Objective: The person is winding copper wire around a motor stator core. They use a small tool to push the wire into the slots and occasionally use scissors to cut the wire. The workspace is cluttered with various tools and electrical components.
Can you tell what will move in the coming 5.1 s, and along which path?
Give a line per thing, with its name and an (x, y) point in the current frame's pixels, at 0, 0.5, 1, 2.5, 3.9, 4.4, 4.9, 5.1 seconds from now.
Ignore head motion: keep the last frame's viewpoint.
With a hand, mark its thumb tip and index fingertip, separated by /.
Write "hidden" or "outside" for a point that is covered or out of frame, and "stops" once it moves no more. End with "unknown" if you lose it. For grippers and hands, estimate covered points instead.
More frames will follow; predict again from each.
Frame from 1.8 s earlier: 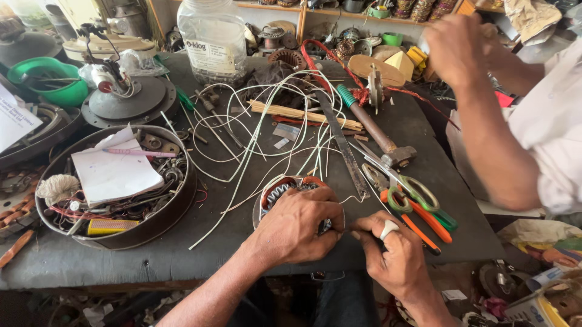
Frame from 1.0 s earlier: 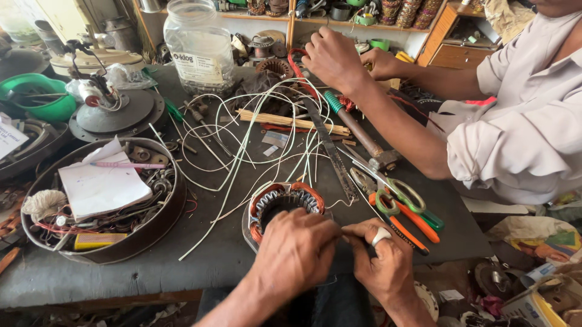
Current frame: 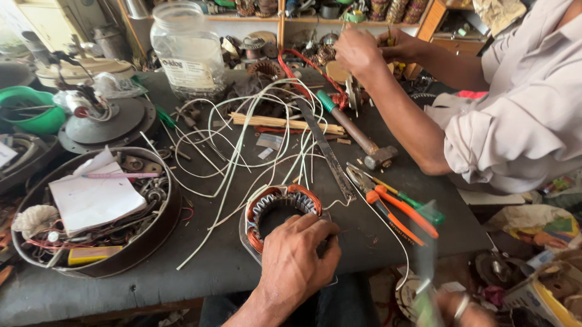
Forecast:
green-handled scissors: (426, 277) (352, 286) (354, 283) (388, 196) stops
left hand: (333, 240)/(333, 231) (338, 239)/(333, 232) (335, 246)/(345, 216) (325, 254)/(322, 248) (320, 277)/(322, 276) (326, 287)/(329, 285) (320, 322)/(315, 319) (322, 324)/(318, 318)
right hand: (431, 301)/(425, 290) (341, 317)/(355, 308) (353, 311)/(366, 300) (366, 266)/(363, 239) (351, 284)/(343, 256) (350, 296)/(350, 301) (346, 269)/(342, 268) (338, 264)/(335, 263)

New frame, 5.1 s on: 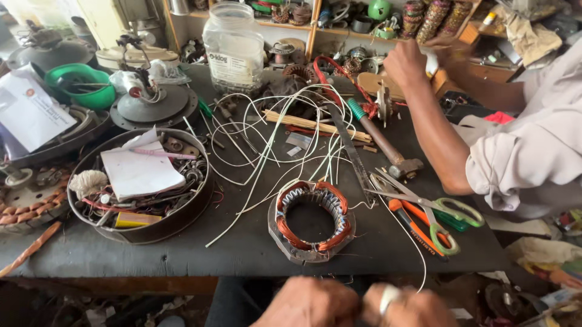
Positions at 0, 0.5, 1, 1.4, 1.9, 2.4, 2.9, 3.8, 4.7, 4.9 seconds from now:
long flat metal blade: (350, 153) (350, 153) (350, 153) (350, 153) (353, 146) (338, 165) (376, 133) (437, 277) (430, 254) (459, 274)
left hand: (349, 323)/(345, 317) (345, 306)/(341, 304) (338, 270)/(346, 261) (297, 115)/(290, 98) (220, 236)/(219, 225) (227, 261)/(227, 248) (238, 271)/(237, 259) (325, 287)/(340, 272) (328, 281)/(341, 260) (329, 277)/(340, 260)
right hand: (365, 270)/(361, 270) (387, 76)/(388, 76) (352, 91)/(349, 87) (334, 88)/(337, 93) (328, 80)/(334, 92) (347, 198)/(361, 193) (393, 137)/(396, 138) (360, 280)/(374, 268) (358, 269)/(357, 262) (382, 288)/(396, 265)

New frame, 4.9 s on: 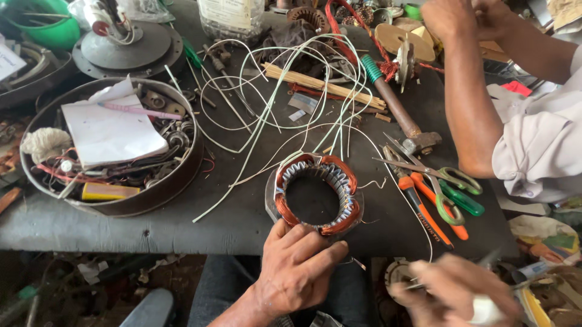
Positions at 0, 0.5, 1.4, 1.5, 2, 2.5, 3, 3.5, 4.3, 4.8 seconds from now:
long flat metal blade: (477, 264) (363, 295) (397, 288) (393, 282) (466, 282) (464, 263) (456, 286) (476, 268) (464, 259) (374, 295)
left hand: (329, 262)/(345, 246) (337, 249)/(343, 238) (333, 247)/(336, 236) (333, 246)/(336, 236) (335, 251)/(336, 239) (334, 256)/(337, 243) (337, 257)/(340, 244) (335, 260)/(339, 247) (331, 262)/(341, 247) (335, 254)/(344, 244)
right hand: (388, 273)/(409, 253) (370, 293)/(354, 262) (385, 281)/(383, 252) (373, 290)/(378, 254) (364, 287)/(367, 257) (363, 281)/(358, 254) (373, 264)/(386, 250) (365, 261)/(384, 257) (363, 272)/(369, 266) (374, 296)/(357, 259)

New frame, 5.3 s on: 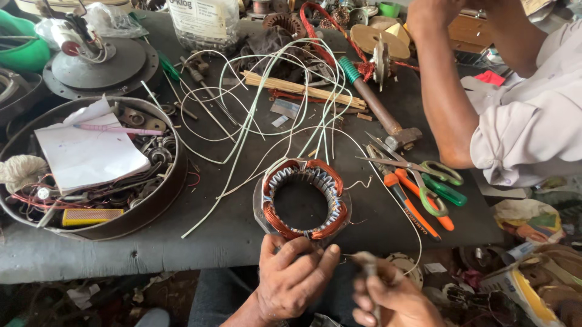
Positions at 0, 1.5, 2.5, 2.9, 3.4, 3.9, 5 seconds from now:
long flat metal blade: (374, 295) (372, 291) (473, 251) (443, 262) (453, 235) (386, 285) (388, 299)
left hand: (329, 259)/(339, 248) (329, 264)/(335, 251) (323, 270)/(338, 258) (325, 271)/(339, 259) (325, 271)/(340, 260) (329, 262)/(335, 251) (329, 261)/(336, 251)
right hand: (376, 285)/(358, 260) (357, 297)/(362, 267) (389, 303)/(370, 287) (351, 269)/(354, 261) (357, 269)/(347, 266) (382, 286)/(369, 261) (394, 288)/(379, 256)

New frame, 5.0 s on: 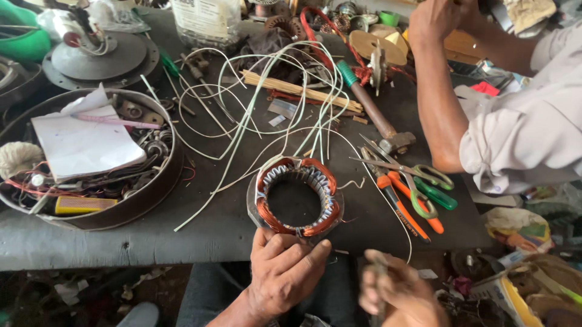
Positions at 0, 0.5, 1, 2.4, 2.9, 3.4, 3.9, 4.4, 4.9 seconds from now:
long flat metal blade: (379, 295) (414, 278) (467, 251) (378, 228) (375, 232) (438, 215) (436, 210) (408, 270) (353, 260)
copper-wound motor stator: (295, 197) (297, 197) (296, 198) (292, 194) (290, 189) (289, 187) (289, 188) (291, 187) (292, 192)
left hand: (322, 254)/(329, 243) (322, 260)/(330, 250) (321, 265)/(332, 255) (339, 224)/(348, 205) (334, 213)/(341, 209) (332, 209)/(345, 208) (330, 215)/(338, 212) (345, 216)/(341, 212) (343, 216)/(338, 209)
right hand: (385, 284)/(372, 253) (359, 313)/(362, 285) (372, 297)/(353, 285) (359, 224)/(370, 209) (352, 222)/(365, 210) (357, 222)/(362, 214) (355, 217)/(357, 213) (393, 263)/(394, 238) (363, 243)/(355, 228)

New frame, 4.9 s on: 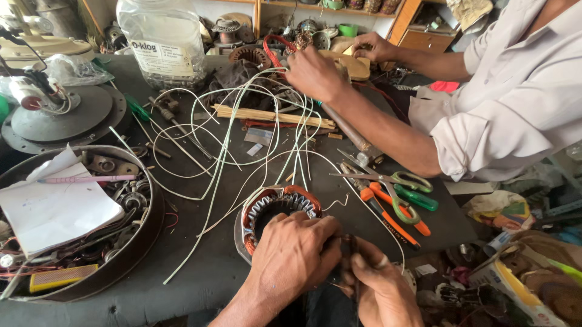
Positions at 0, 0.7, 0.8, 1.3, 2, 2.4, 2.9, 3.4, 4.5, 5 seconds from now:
long flat metal blade: (353, 277) (406, 272) (380, 272) (449, 283) (448, 219) (448, 216) (380, 267) (384, 263) (435, 227) (402, 272)
right hand: (359, 259)/(349, 243) (383, 272)/(383, 243) (358, 272)/(360, 235) (369, 272)/(369, 244) (372, 262)/(353, 251) (372, 261)/(356, 243) (354, 257)/(371, 234) (364, 247)/(375, 230) (361, 240)/(357, 239) (384, 270)/(385, 245)

